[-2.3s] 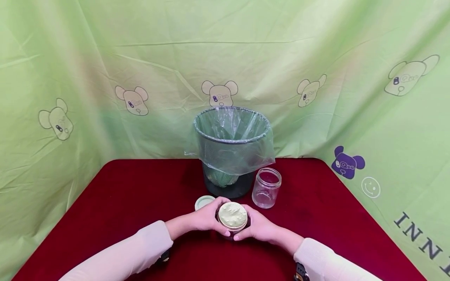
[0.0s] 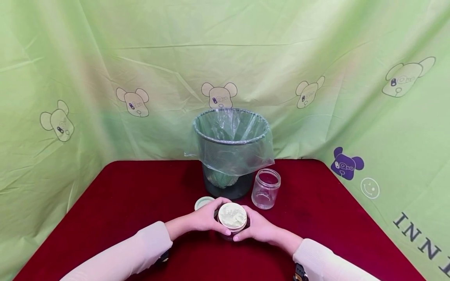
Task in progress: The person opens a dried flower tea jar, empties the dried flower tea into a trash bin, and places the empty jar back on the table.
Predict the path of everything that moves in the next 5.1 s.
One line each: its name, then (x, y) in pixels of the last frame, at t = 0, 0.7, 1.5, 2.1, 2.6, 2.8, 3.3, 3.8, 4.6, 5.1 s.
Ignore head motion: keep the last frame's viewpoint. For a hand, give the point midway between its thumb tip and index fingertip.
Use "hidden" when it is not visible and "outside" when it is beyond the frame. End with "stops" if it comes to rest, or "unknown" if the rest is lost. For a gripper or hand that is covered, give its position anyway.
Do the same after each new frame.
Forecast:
gold jar lid: (232, 215) (232, 215) (230, 207) (211, 193) (196, 183) (193, 182) (191, 184) (192, 188) stops
left hand: (236, 220) (237, 218) (234, 210) (215, 196) (199, 186) (196, 185) (194, 187) (195, 190) (194, 195) (193, 197)

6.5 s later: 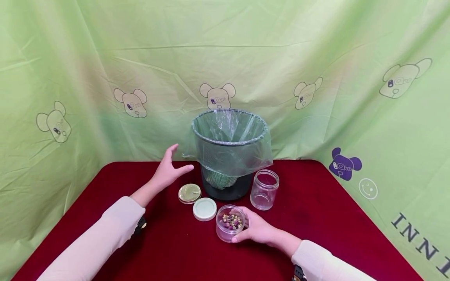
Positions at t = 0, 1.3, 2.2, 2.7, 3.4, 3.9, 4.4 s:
short clear jar of dried flower tea: (230, 223) (230, 224) (233, 223) (242, 207) (272, 177) (290, 150) (288, 123)
left hand: (187, 155) (203, 126) stops
right hand: (236, 226) (236, 226) (240, 225) (248, 210) (279, 179) (297, 150) (294, 123)

